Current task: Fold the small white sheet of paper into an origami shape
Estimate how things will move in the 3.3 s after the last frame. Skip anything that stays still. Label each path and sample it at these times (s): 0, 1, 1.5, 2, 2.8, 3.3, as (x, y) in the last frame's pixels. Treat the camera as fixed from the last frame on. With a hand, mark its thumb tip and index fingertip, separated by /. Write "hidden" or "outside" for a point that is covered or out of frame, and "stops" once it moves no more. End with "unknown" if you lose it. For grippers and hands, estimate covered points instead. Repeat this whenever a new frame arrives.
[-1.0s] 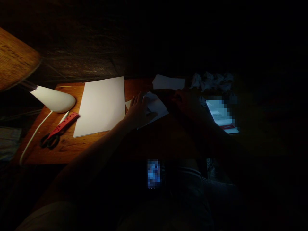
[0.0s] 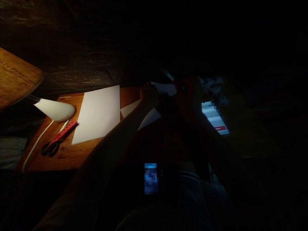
small white paper sheet: (142, 114) (143, 117) (150, 119) (149, 129) (152, 115) (148, 118)
dark long-bladed scissors: (175, 81) (166, 93) (164, 94) stops
left hand: (167, 93)/(155, 89) (147, 111)/(141, 97) (154, 106)/(150, 103) (159, 107)/(151, 109) (147, 94)/(141, 100) (143, 92)/(137, 96)
right hand: (176, 84)/(177, 86) (169, 94)/(169, 92) (150, 104)/(155, 103) (148, 111)/(160, 115) (157, 98)/(160, 102) (154, 102)/(162, 108)

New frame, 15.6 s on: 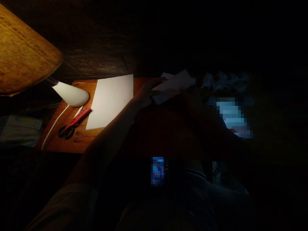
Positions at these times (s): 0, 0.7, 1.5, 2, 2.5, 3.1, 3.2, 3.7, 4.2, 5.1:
small white paper sheet: (172, 87) (167, 97) (159, 93) (165, 95) (164, 97) (165, 102) (168, 99) (171, 91) stops
left hand: (162, 94)/(165, 81) (166, 97)/(166, 91) (161, 93)/(161, 85) (165, 95)/(164, 90) (164, 99)/(163, 94) (168, 104)/(167, 97) (168, 104)/(167, 94) (164, 96)/(161, 90) (165, 96)/(162, 87) (166, 100)/(165, 88)
right hand: (178, 85)/(177, 85) (167, 96)/(173, 86) (159, 106)/(163, 106) (162, 98)/(169, 104) (165, 94)/(172, 104) (168, 94)/(171, 96) (171, 91)/(173, 92) (177, 93)/(185, 75) (176, 100)/(177, 82) (178, 100)/(175, 89)

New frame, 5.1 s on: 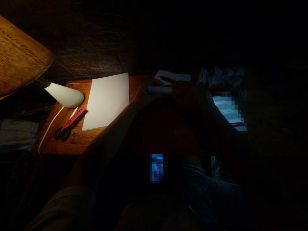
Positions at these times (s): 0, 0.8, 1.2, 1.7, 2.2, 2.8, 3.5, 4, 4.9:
small white paper sheet: (165, 90) (164, 90) (165, 90) (164, 88) (166, 91) (169, 99) (169, 100) (169, 99) (170, 97)
left hand: (161, 98)/(160, 86) (160, 96)/(159, 87) (160, 96)/(158, 86) (155, 84)/(153, 81) (162, 85)/(156, 94) (167, 91)/(157, 99) (166, 92)/(157, 100) (167, 90)/(156, 100) (167, 94)/(157, 102)
right hand: (173, 97)/(170, 87) (173, 94)/(171, 90) (172, 95)/(171, 89) (163, 101)/(167, 89) (160, 102)/(165, 90) (164, 89)/(165, 91) (166, 90)/(166, 91) (166, 89)/(167, 91) (167, 87)/(168, 89)

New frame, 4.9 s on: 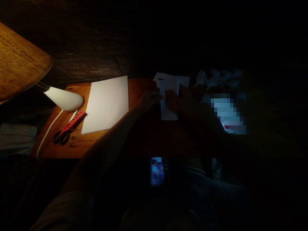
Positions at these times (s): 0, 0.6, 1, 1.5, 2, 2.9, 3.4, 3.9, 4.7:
small white paper sheet: (169, 99) (169, 99) (168, 100) (169, 102) (168, 102) (168, 99) (166, 94) (164, 89) (162, 88)
left hand: (166, 97)/(156, 104) (166, 96)/(156, 104) (166, 96)/(155, 103) (167, 98)/(156, 105) (167, 98)/(155, 104) (164, 96)/(155, 102) (163, 91)/(156, 99) (158, 85)/(153, 96) (158, 85)/(155, 92)
right hand: (166, 90)/(166, 91) (165, 89)/(167, 91) (165, 91)/(167, 91) (172, 82)/(176, 93) (175, 81)/(179, 91) (170, 82)/(175, 95) (164, 89)/(168, 95) (161, 96)/(165, 96) (161, 102)/(163, 96)

